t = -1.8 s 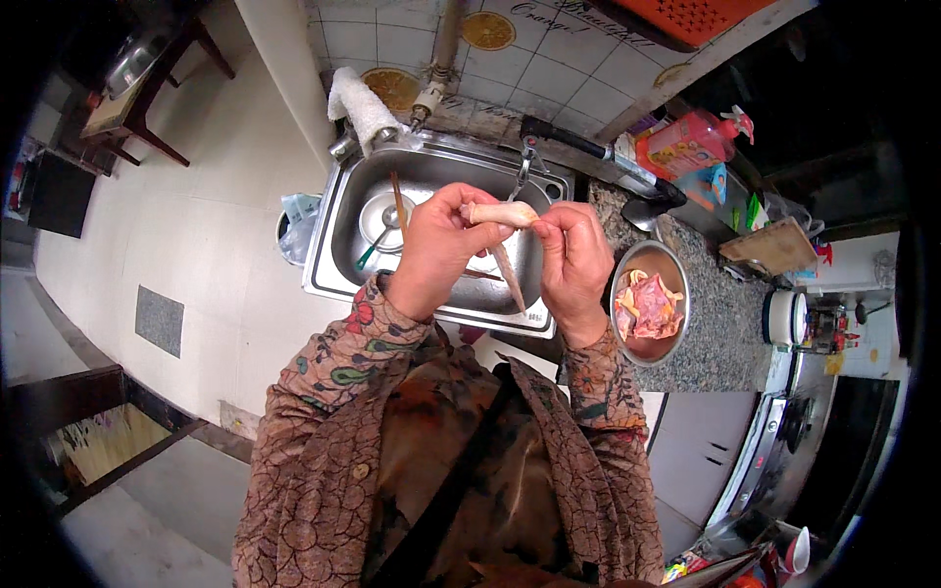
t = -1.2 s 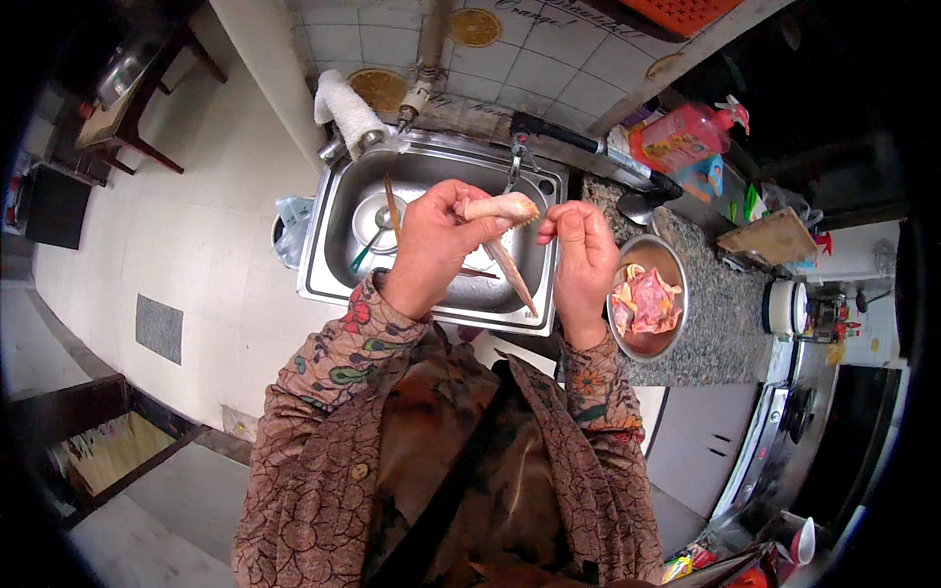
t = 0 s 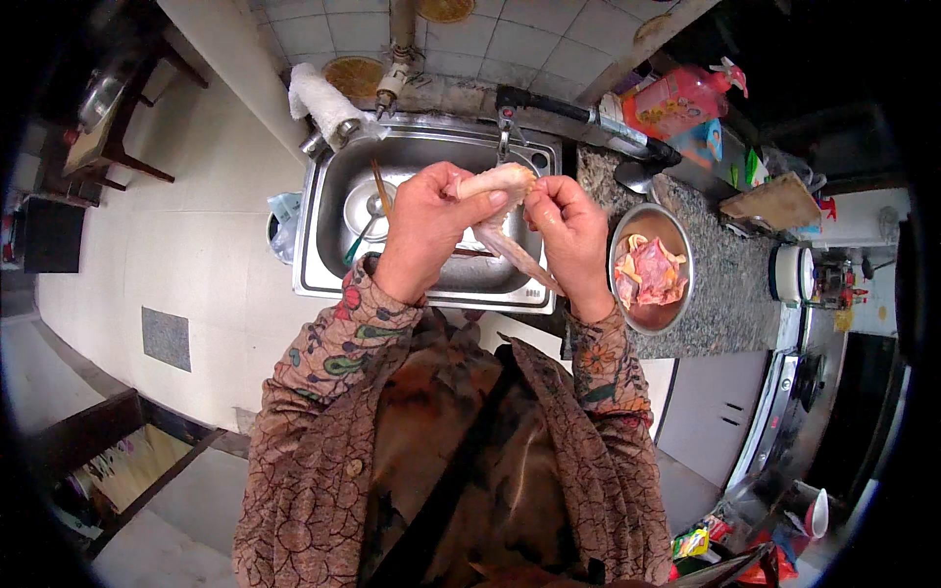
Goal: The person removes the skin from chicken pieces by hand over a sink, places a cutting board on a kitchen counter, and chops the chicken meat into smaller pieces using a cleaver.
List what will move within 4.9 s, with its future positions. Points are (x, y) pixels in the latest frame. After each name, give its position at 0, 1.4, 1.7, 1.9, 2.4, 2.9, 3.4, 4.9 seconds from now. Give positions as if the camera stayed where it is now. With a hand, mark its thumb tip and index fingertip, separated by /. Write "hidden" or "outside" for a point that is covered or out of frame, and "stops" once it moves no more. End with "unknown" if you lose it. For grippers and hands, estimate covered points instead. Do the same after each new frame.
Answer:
raw chicken wing: (500, 203) (498, 198) (498, 197) (496, 195) (499, 197) (495, 198) (480, 188) (479, 199)
left hand: (501, 195)/(481, 192) (495, 175)/(474, 180) (498, 176)/(476, 179) (495, 174)/(475, 178) (496, 174)/(473, 178) (494, 177)/(476, 176) (474, 179)/(455, 172) (460, 178)/(471, 175)
right hand: (532, 195)/(528, 194) (517, 206)/(516, 200) (513, 210)/(512, 206) (520, 206)/(517, 203) (512, 202)/(513, 205) (517, 218)/(519, 221) (533, 213)/(519, 227) (503, 198)/(491, 197)

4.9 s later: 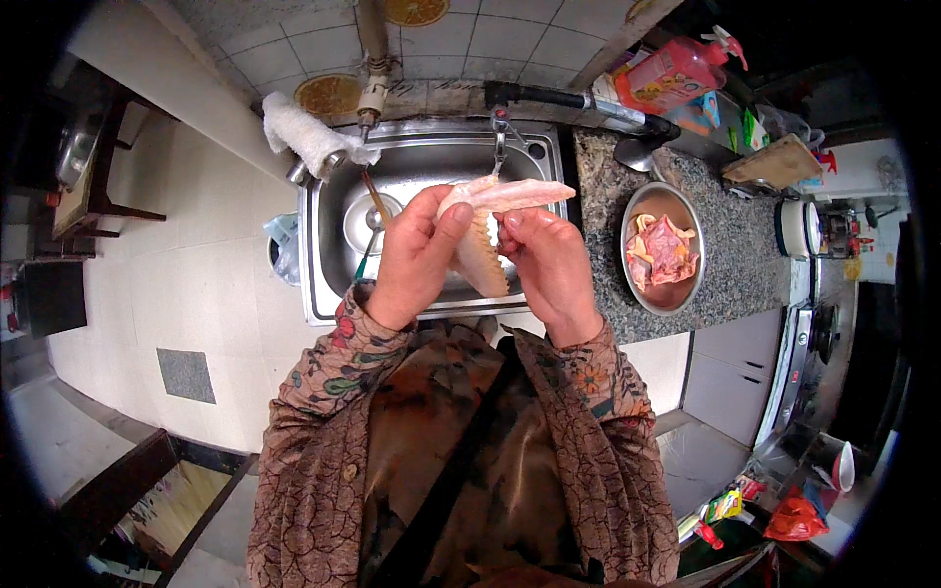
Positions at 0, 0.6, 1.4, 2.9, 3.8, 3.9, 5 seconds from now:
raw chicken wing: (485, 218) (478, 217) (478, 216) (505, 235) (647, 251) stops
left hand: (464, 207)/(474, 197) (455, 198)/(476, 193) (456, 200)/(474, 194) (508, 229)/(503, 231) (621, 277)/(620, 272) (622, 282)/(622, 278) (668, 266)/(668, 255)
right hand: (512, 218)/(499, 218) (501, 207)/(491, 204) (495, 212)/(484, 206) (552, 293)/(551, 285) (642, 316)/(638, 308) (644, 315)/(639, 307) (696, 281)/(695, 277)

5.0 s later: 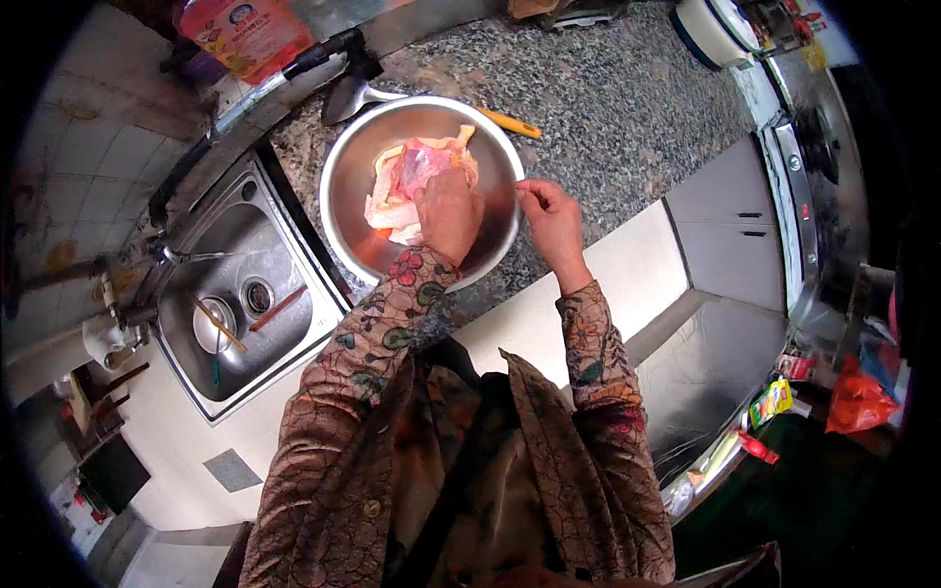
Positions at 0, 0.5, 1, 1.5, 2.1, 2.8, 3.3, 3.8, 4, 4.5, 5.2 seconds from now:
raw chicken leg quarter: (437, 165) (430, 162) (460, 158) (319, 226) (168, 348) (135, 391) (121, 393) (124, 393) (120, 400) (117, 395) (125, 382)
left hand: (476, 194)/(465, 182) (457, 185)/(443, 177) (492, 194)/(477, 189) (395, 275)/(378, 273) (223, 369)/(203, 372) (167, 399)/(153, 403) (148, 399)/(144, 405) (152, 400)/(138, 402) (148, 399)/(141, 411) (148, 393)/(139, 398) (143, 392)/(134, 383)
right hand: (522, 194)/(521, 187) (471, 200)/(462, 188) (511, 205)/(500, 188) (458, 288)/(456, 241) (214, 366)/(212, 366) (148, 404)/(131, 395) (147, 400)/(144, 400) (138, 414)/(126, 412) (140, 405)/(129, 408) (128, 399)/(108, 399) (135, 422)/(131, 426)

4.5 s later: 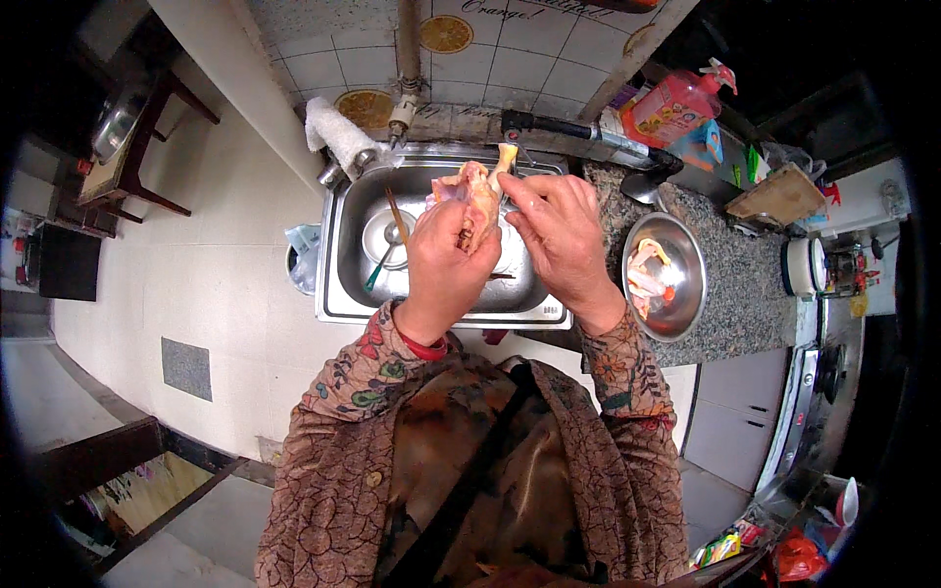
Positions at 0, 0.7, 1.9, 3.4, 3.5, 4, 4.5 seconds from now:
raw chicken leg quarter: (472, 197) (479, 198) (474, 206) (478, 208) (480, 209) (483, 212) (484, 216)
left hand: (493, 233)/(474, 226) (496, 227)/(483, 210) (484, 252)/(469, 235) (483, 258)/(465, 238) (484, 258)/(466, 241) (489, 257)/(475, 243) (491, 258)/(485, 244)
right hand: (515, 218)/(508, 190) (513, 243)/(521, 240) (501, 190)/(498, 182) (523, 212)/(518, 190) (517, 215)/(510, 195) (532, 241)/(533, 237) (519, 235)/(525, 230)

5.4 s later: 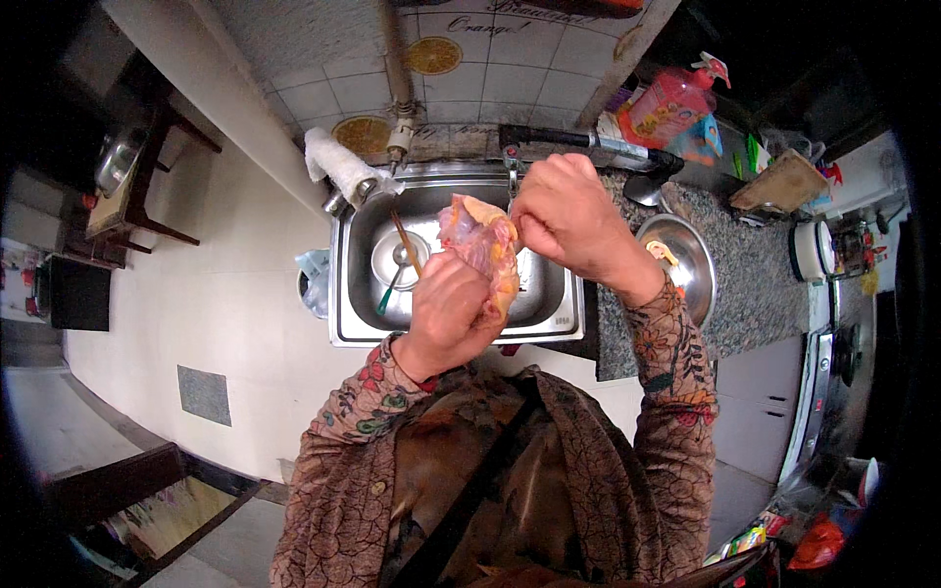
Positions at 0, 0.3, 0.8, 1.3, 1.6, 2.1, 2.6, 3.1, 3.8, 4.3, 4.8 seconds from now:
raw chicken leg quarter: (484, 247) (486, 248) (480, 249) (471, 241) (472, 235) (470, 237) (472, 239) (464, 244) (461, 247) (462, 254) (469, 268)
left hand: (496, 295)/(487, 295) (499, 303)/(488, 304) (497, 307)/(486, 305) (485, 292)/(475, 285) (488, 279)/(478, 273) (486, 269)/(475, 268) (485, 278)/(464, 277) (477, 284)/(459, 266) (474, 280)/(458, 261) (471, 290)/(458, 271) (469, 306)/(456, 275)
right hand: (522, 224)/(527, 216) (525, 213)/(515, 206) (520, 222)/(521, 219) (554, 231)/(552, 233) (514, 272)/(512, 241) (522, 274)/(527, 270) (506, 259)/(511, 254) (523, 255)/(525, 256) (493, 273)/(499, 268) (488, 238)/(479, 222) (513, 275)/(510, 277)

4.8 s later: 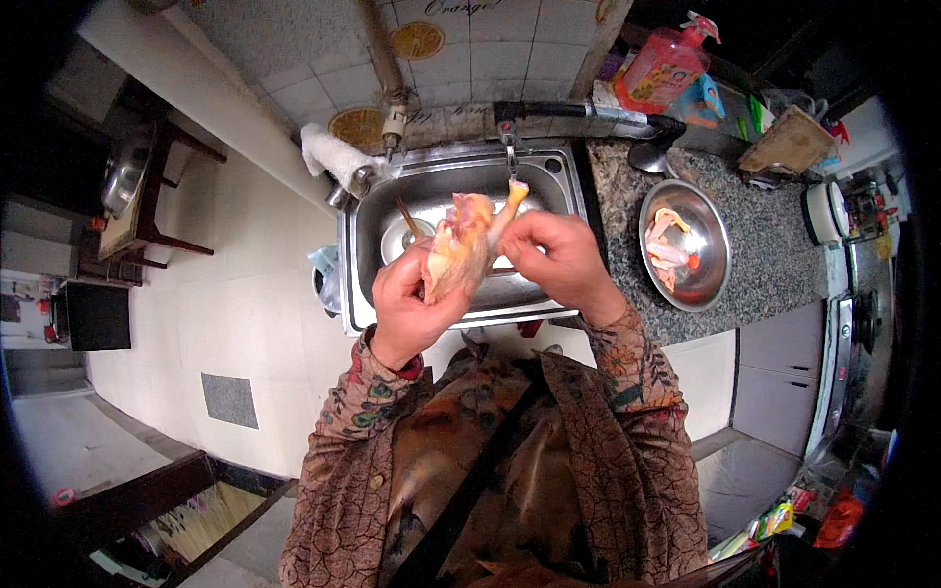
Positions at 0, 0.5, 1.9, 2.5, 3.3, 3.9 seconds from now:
raw chicken leg quarter: (465, 243) (466, 242) (498, 232) (500, 199) (498, 220) (496, 236)
left hand: (468, 281)/(452, 251) (472, 288)/(457, 257) (501, 209)/(504, 201) (519, 193)/(504, 201) (548, 238)/(536, 230) (566, 263)/(555, 243)
right hand: (509, 244)/(507, 247) (493, 209)/(502, 191) (534, 181)/(537, 171) (543, 177)/(534, 155) (555, 175)/(556, 170) (549, 214)/(547, 205)

